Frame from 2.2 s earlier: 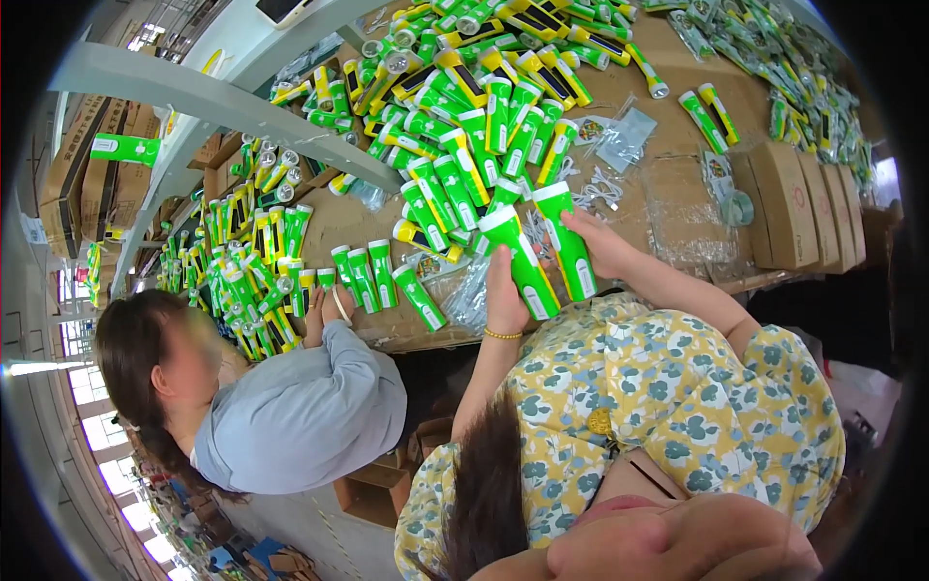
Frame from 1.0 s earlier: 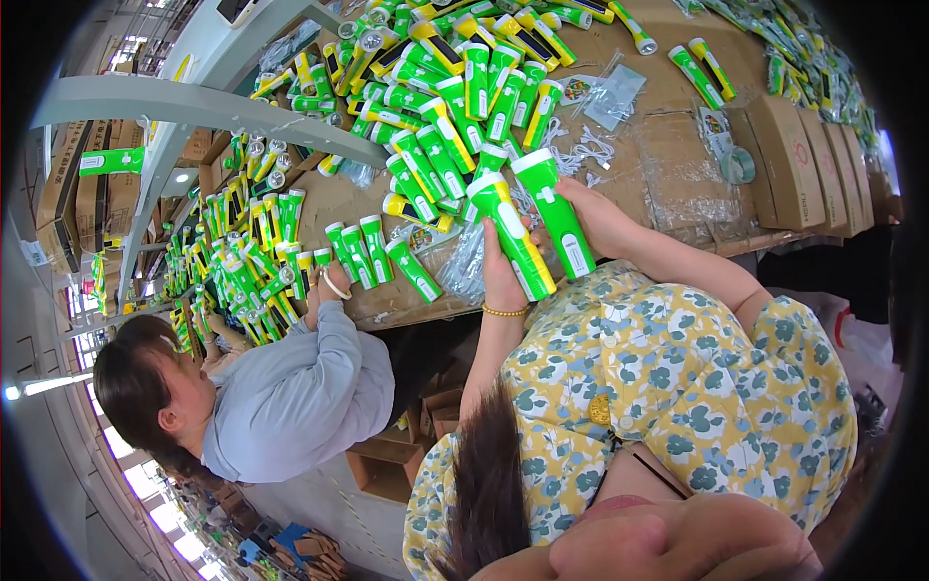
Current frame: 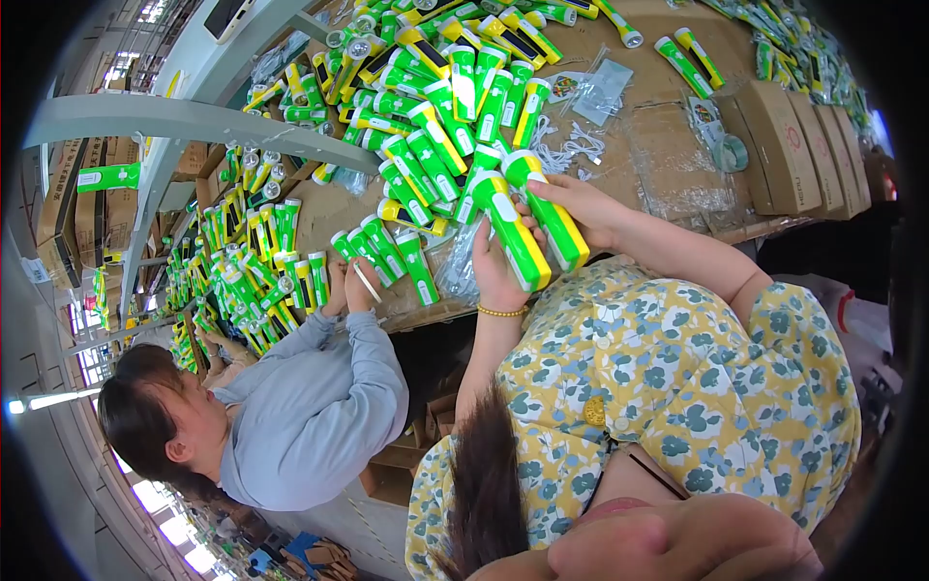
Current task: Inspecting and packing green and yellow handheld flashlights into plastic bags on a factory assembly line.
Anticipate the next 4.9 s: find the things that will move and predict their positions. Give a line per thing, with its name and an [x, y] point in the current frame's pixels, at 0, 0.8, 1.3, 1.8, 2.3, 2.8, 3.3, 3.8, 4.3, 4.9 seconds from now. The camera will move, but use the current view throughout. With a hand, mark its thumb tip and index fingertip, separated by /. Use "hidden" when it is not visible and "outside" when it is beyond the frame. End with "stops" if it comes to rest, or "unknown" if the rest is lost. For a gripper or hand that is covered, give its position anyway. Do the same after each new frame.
green and yellow flashlight: [509, 231] [512, 233] [511, 233] [509, 235] [504, 244] [505, 249] [507, 247] [510, 244] [505, 236] [508, 232]
green and yellow flashlight: [546, 211] [573, 209] [567, 211] [560, 211] [548, 209] [565, 213] [567, 215] [565, 216] [558, 207] [560, 207]
left hand: [484, 218]/[514, 199] [488, 220]/[516, 206] [484, 218]/[514, 205] [478, 218]/[516, 204] [470, 253]/[513, 216] [477, 258]/[513, 221] [480, 257]/[516, 218] [484, 253]/[519, 219] [466, 220]/[508, 200] [471, 218]/[515, 201]
right hand: [533, 184]/[521, 189] [561, 179]/[553, 197] [551, 181]/[547, 196] [554, 186]/[540, 183] [553, 236]/[545, 182] [555, 223]/[548, 185] [555, 226]/[550, 187] [557, 228]/[550, 192] [553, 185]/[535, 167] [556, 169]/[539, 185]

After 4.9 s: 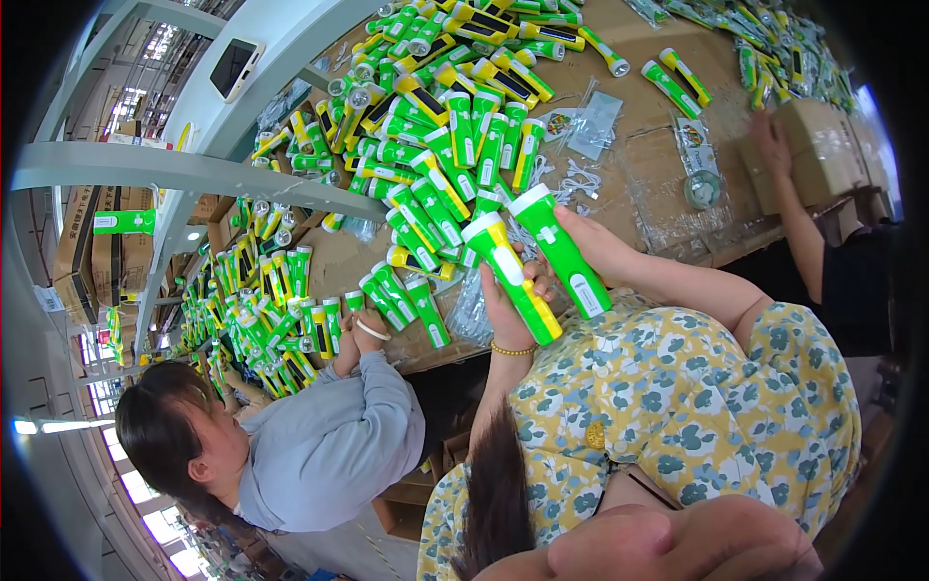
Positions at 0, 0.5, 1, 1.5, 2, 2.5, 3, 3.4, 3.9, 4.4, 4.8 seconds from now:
green and yellow flashlight: [512, 279] [492, 290] [485, 288] [495, 271] [508, 276] [508, 277] [507, 282] [498, 289] [491, 292] [489, 290] [498, 289]
green and yellow flashlight: [560, 251] [549, 263] [526, 265] [557, 252] [572, 247] [568, 250] [551, 257] [544, 264] stops
left hand: [477, 268]/[518, 248] [478, 266]/[509, 254] [476, 267]/[504, 245] [472, 266]/[503, 240] [496, 270]/[514, 243] [488, 272]/[514, 248] [500, 271]/[531, 253] [500, 274]/[530, 260] [499, 272]/[529, 260] [502, 269]/[527, 253] [523, 261]/[548, 253]
right hand: [555, 215]/[539, 231] [551, 235]/[541, 226] [544, 233]/[529, 230] [561, 228]/[537, 235] [567, 211]/[551, 233] [566, 215]/[549, 235] [563, 240]/[550, 225] stops

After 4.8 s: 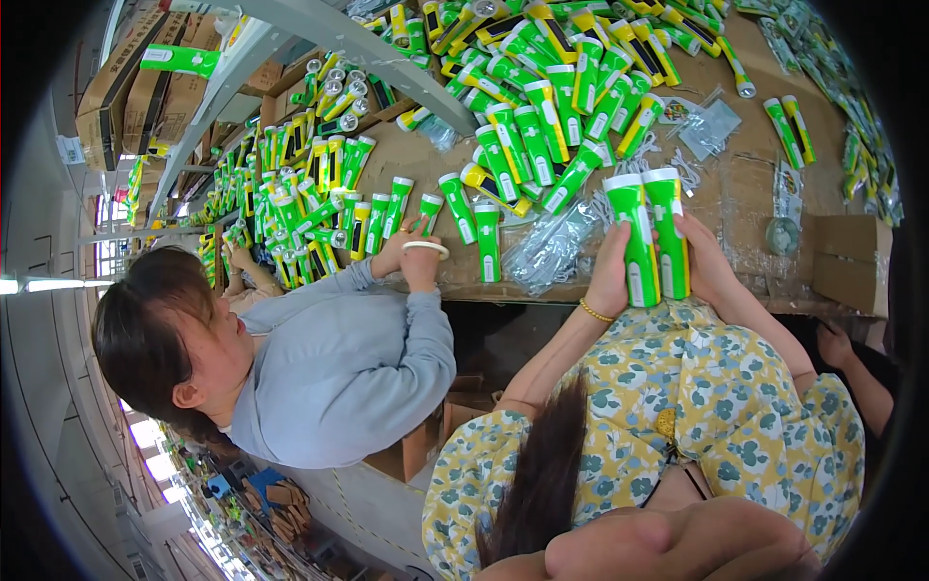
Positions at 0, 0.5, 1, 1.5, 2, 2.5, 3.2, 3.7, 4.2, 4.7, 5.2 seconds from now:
green and yellow flashlight: [633, 240] [617, 242] [733, 186] [736, 187] [730, 198] stops
green and yellow flashlight: [669, 234] [643, 236] [717, 197] [702, 185] stops
left hand: [618, 223]/[643, 226] [642, 227]/[637, 209] [526, 263]/[508, 248] [450, 232]/[425, 224] [426, 249]/[415, 219] [576, 292]/[576, 269] [595, 300]/[595, 272] [579, 276]/[574, 256] [565, 266]/[562, 248] [532, 249]/[518, 228] [571, 290]/[569, 272]
right hand: [675, 218]/[660, 214] [665, 227]/[653, 211] [718, 188]/[735, 182] [736, 215]/[753, 190] [730, 212]/[743, 188] [708, 243]/[706, 222] [690, 278]/[683, 265] [683, 268]/[676, 254] [797, 453]/[820, 477] unknown

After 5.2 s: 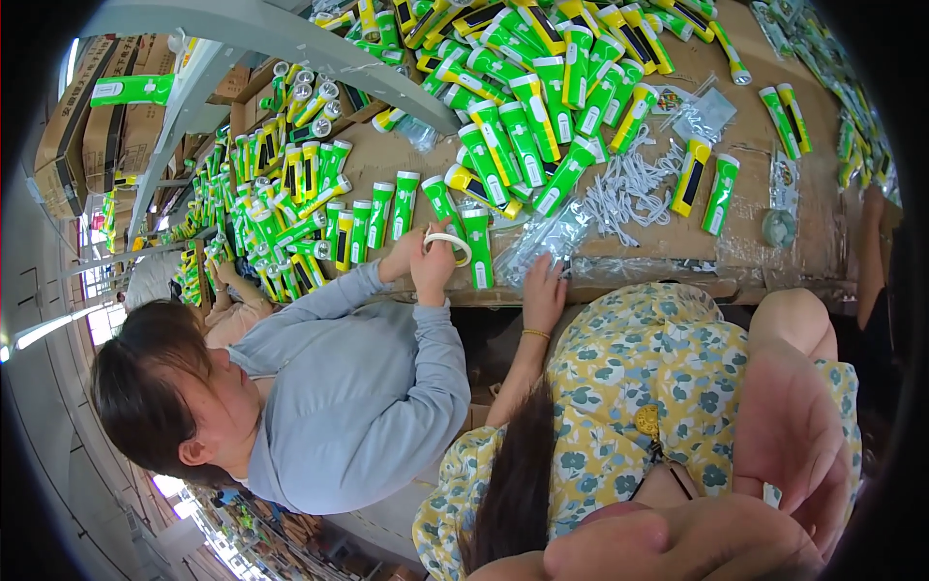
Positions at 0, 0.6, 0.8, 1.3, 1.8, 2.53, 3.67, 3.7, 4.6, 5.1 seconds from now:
left hand: [561, 281]/[557, 264] [555, 273]/[551, 256] [537, 262]/[512, 241] [452, 275]/[444, 264] [581, 280]/[568, 251] unknown
right hand: [754, 540]/outside [756, 533]/[771, 578] [754, 536]/outside [743, 537]/[765, 579] [743, 518]/outside [749, 523]/[774, 565] [742, 525]/[772, 561] [743, 526]/[773, 562] [738, 521]/[766, 562] [735, 524]/[761, 568]

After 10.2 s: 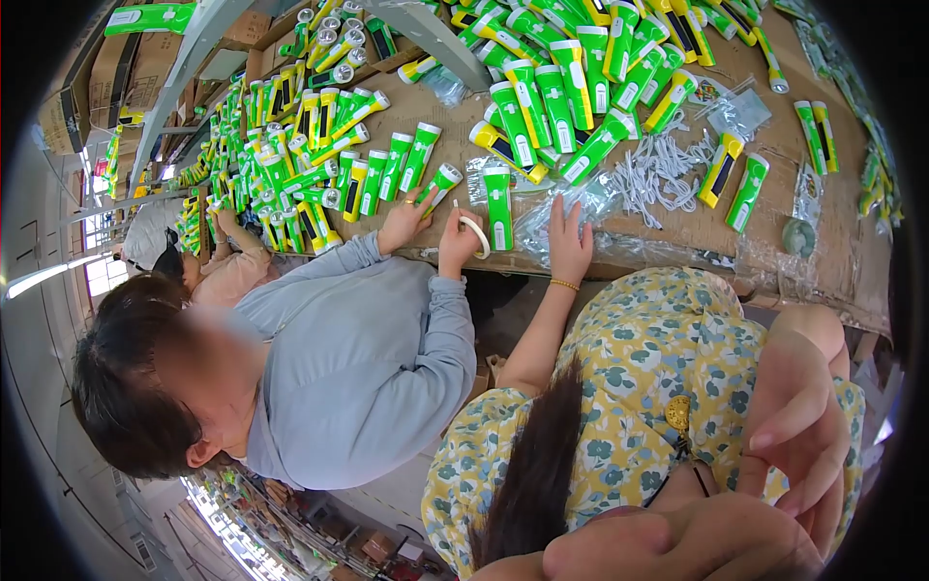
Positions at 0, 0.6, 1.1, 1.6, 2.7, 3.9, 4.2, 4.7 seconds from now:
green and yellow flashlight: [499, 208] [499, 208] [499, 208] [499, 208] [521, 208] [666, 182] stops
green and yellow flashlight: [436, 192] [436, 192] [436, 192] [436, 192] [436, 192] [436, 192] [436, 192] [548, 227]
bunch of three green flashlights: [395, 167] [395, 167] [395, 167] [395, 167] [395, 167] [464, 179] [481, 185] [497, 191]
left hand: [587, 226]/[578, 205] [585, 233]/[578, 211] [557, 231]/[547, 212] [565, 244]/[558, 226] [521, 209]/[493, 201] [477, 178]/[434, 195] [493, 187]/[451, 210] [528, 204]/[484, 222]
right hand: [738, 507]/[788, 576] [751, 506]/[755, 552] [751, 512]/[757, 560] [676, 251]/[672, 241] [626, 234]/[619, 226] [661, 205]/[664, 169] [587, 248]/[566, 216] [564, 234]/[559, 219]

